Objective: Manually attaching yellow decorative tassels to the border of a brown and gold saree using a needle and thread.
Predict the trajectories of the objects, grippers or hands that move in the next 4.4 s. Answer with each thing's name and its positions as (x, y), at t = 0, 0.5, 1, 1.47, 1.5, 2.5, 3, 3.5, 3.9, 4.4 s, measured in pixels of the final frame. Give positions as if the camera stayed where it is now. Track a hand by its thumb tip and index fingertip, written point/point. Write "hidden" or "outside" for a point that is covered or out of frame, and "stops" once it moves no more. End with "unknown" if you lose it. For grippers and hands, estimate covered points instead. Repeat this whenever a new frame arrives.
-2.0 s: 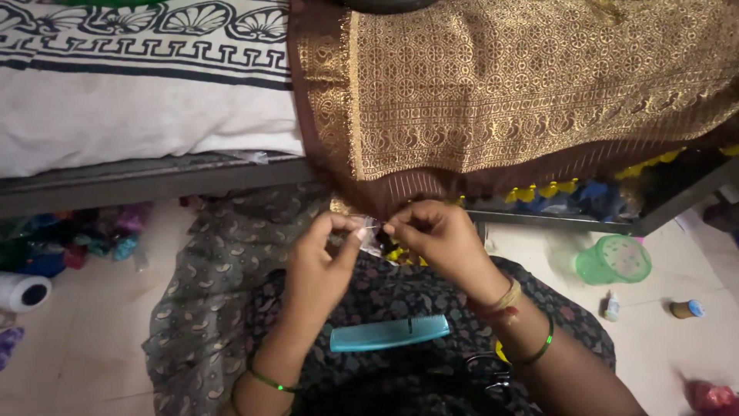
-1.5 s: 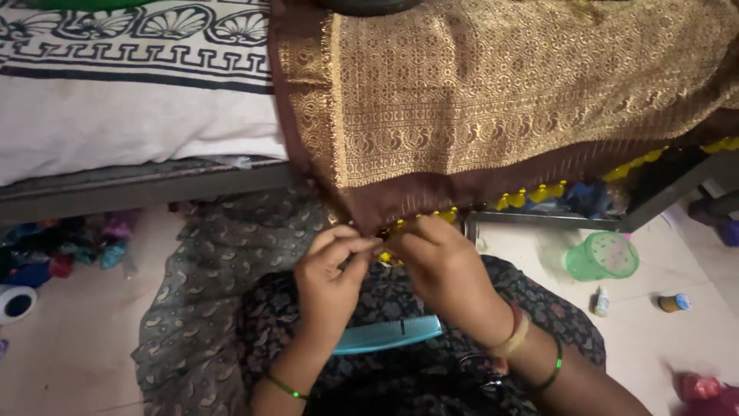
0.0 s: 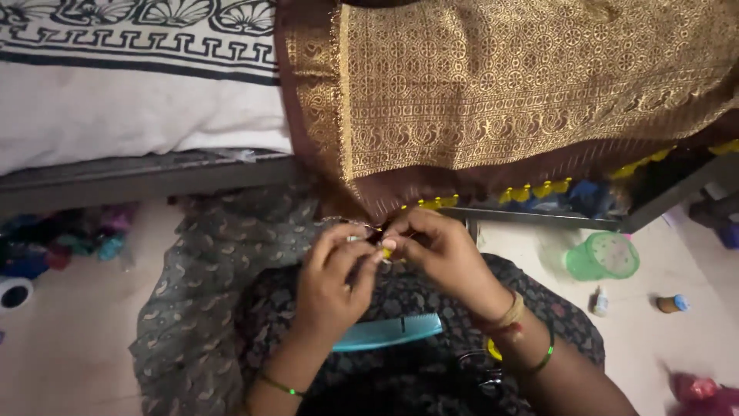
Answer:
brown and gold saree: (485, 98) (488, 96) (490, 93) (489, 90) (488, 90) (479, 121) (480, 110) (490, 126) stops
black-handled metal scissors: (476, 367) (476, 367) (476, 367) (476, 367) (476, 367) (476, 367) (476, 367) (476, 367) (476, 367) (451, 381)
dark brown thread bundle: (376, 239) (373, 235) (383, 241) (378, 244) (379, 248) (464, 235) (399, 254) (386, 257) (372, 213) (379, 227)
left hand: (378, 252)/(375, 242) (358, 230)/(358, 226) (368, 231)/(365, 232) (366, 235)/(366, 232) (366, 235)/(365, 233) (387, 242)/(382, 239) (371, 229)/(363, 234) (374, 242)/(372, 239) (365, 225)/(359, 223) (373, 217)/(368, 215)
right hand: (388, 244)/(387, 241) (394, 232)/(391, 224) (399, 241)/(392, 228) (376, 233)/(369, 210) (377, 234)/(371, 213) (425, 226)/(429, 215) (416, 229)/(421, 227) (401, 293)/(396, 283) outside/(509, 404) (493, 379)/(480, 362)

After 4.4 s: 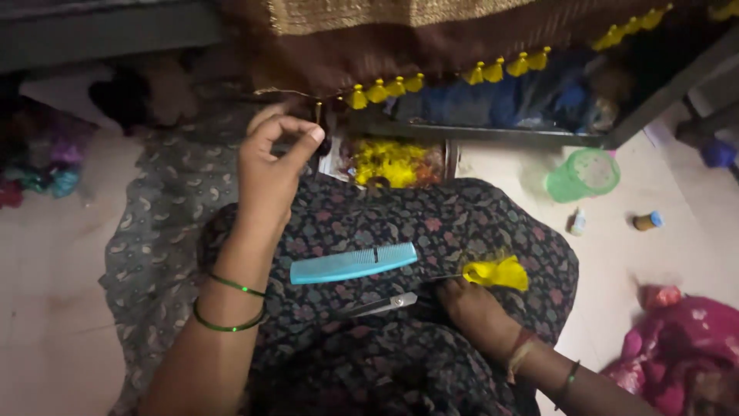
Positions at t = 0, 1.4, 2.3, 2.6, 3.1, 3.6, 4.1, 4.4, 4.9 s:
black-handled metal scissors: (403, 300) (345, 196) (383, 153) (341, 134) (332, 135) (390, 276) hidden hidden hidden
dark brown thread bundle: (322, 143) (294, 145) (316, 147) (314, 157) (315, 161) (321, 190) (378, 224) (375, 212) (446, 211)
left hand: (315, 131)/(309, 129) (285, 140)/(277, 144) (316, 127)/(325, 127) (315, 137)/(327, 140) (312, 140)/(322, 144) (314, 183)/(325, 186) (368, 173)/(379, 174) (362, 161)/(373, 160) (351, 173)/(346, 161)
right hand: (456, 307)/(444, 293) (436, 247)/(445, 241) (472, 200)/(466, 166) (423, 197)/(431, 140) (433, 175)/(410, 143) (468, 307)/(466, 285) (393, 239)/(387, 229) (382, 228)/(377, 225) (443, 208)/(447, 210)

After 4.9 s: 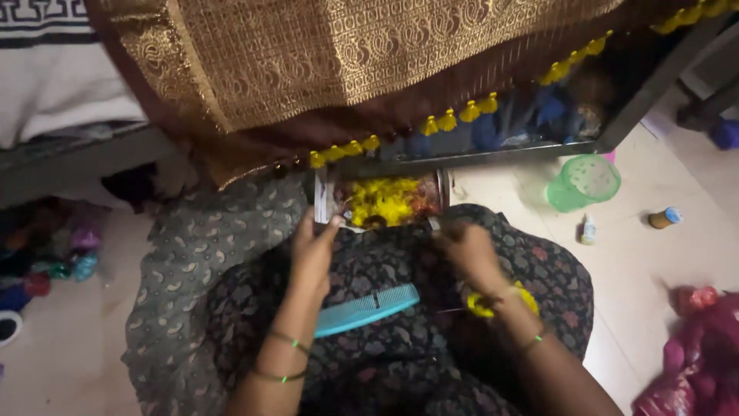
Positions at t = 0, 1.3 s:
yellow thread bundle with needle: (503, 303) (410, 249)
left hand: (335, 217)/(329, 204) (337, 268)/(333, 268)
right hand: (436, 235)/(440, 235) (440, 215)/(440, 213)

